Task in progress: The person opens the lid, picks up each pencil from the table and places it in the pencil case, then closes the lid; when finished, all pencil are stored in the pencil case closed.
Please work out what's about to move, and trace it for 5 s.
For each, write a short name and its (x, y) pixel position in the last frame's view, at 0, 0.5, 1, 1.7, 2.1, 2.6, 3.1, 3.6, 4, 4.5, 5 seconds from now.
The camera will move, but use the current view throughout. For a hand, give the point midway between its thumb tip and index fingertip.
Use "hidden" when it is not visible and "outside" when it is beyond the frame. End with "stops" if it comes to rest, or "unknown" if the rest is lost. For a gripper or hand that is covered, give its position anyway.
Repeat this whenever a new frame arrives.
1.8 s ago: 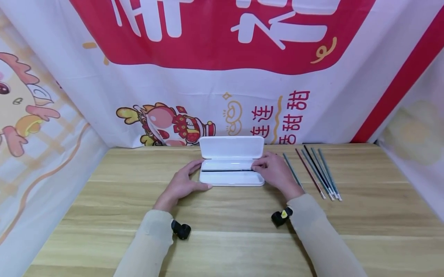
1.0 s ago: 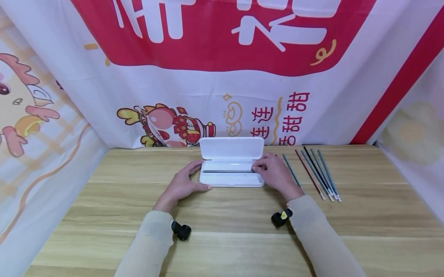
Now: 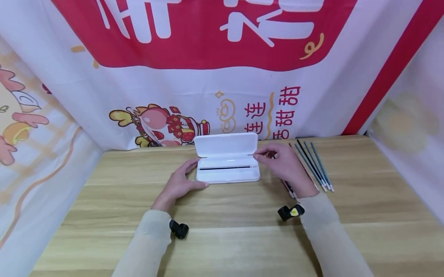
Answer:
teal pencil: (322, 166) (322, 166) (322, 166) (323, 164) (319, 165) (317, 166) (313, 166) (312, 159) (307, 149) (289, 148) (266, 152)
right hand: (251, 154) (291, 162) (323, 174) (324, 181) (325, 182) (324, 182) (325, 181) (325, 176) (318, 171) (307, 170) (289, 166)

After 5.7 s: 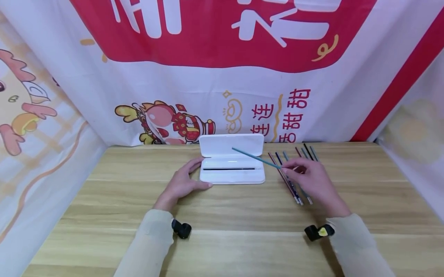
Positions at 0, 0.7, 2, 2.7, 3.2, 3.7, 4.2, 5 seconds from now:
teal pencil: (258, 159) (247, 161) (231, 167) stops
right hand: (279, 168) (268, 164) (248, 164) (247, 166) (251, 163) (267, 163) (291, 171) (328, 179)

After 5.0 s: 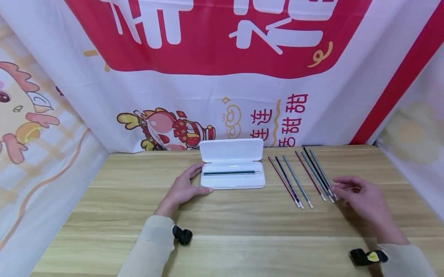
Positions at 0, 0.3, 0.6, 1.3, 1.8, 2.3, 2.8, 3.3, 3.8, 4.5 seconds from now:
teal pencil: (322, 172) (322, 172) (322, 172) (320, 174) (320, 176) (321, 175) (321, 174) (323, 174) (325, 172) (324, 163)

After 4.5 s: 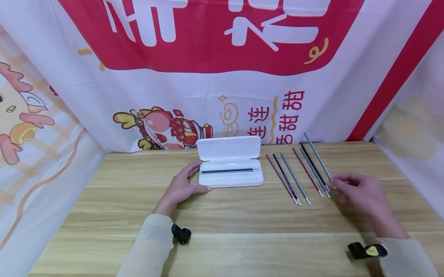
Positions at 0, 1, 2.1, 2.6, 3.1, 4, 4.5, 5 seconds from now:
teal pencil: (319, 158) (296, 165) (256, 167) (239, 165) (231, 166) stops
right hand: (328, 179) (310, 182) (279, 167) (259, 161) (253, 161) (249, 164) (248, 165) (251, 162)

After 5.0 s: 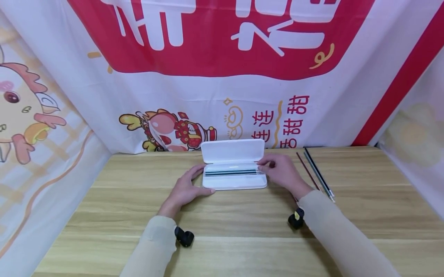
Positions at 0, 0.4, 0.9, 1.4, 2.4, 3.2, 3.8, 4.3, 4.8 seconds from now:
black pencil: (319, 172) (319, 172) (319, 172) (319, 172) (319, 172) (327, 176) (327, 174) (331, 163) (326, 158)
right hand: (255, 166) (268, 168) (285, 175) (302, 178) (329, 190) (327, 192) (329, 191) (331, 184) (328, 181)

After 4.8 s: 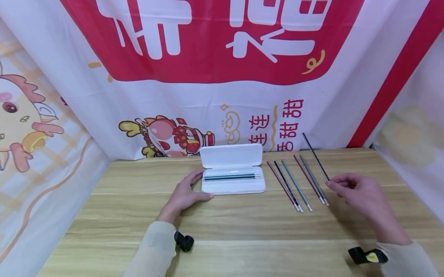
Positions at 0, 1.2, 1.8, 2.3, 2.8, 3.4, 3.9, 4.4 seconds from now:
black pencil: (317, 158) (238, 169) (233, 173) stops
right hand: (324, 182) (261, 170) (253, 170) (250, 171) (250, 171) (252, 169) (277, 167) (301, 178)

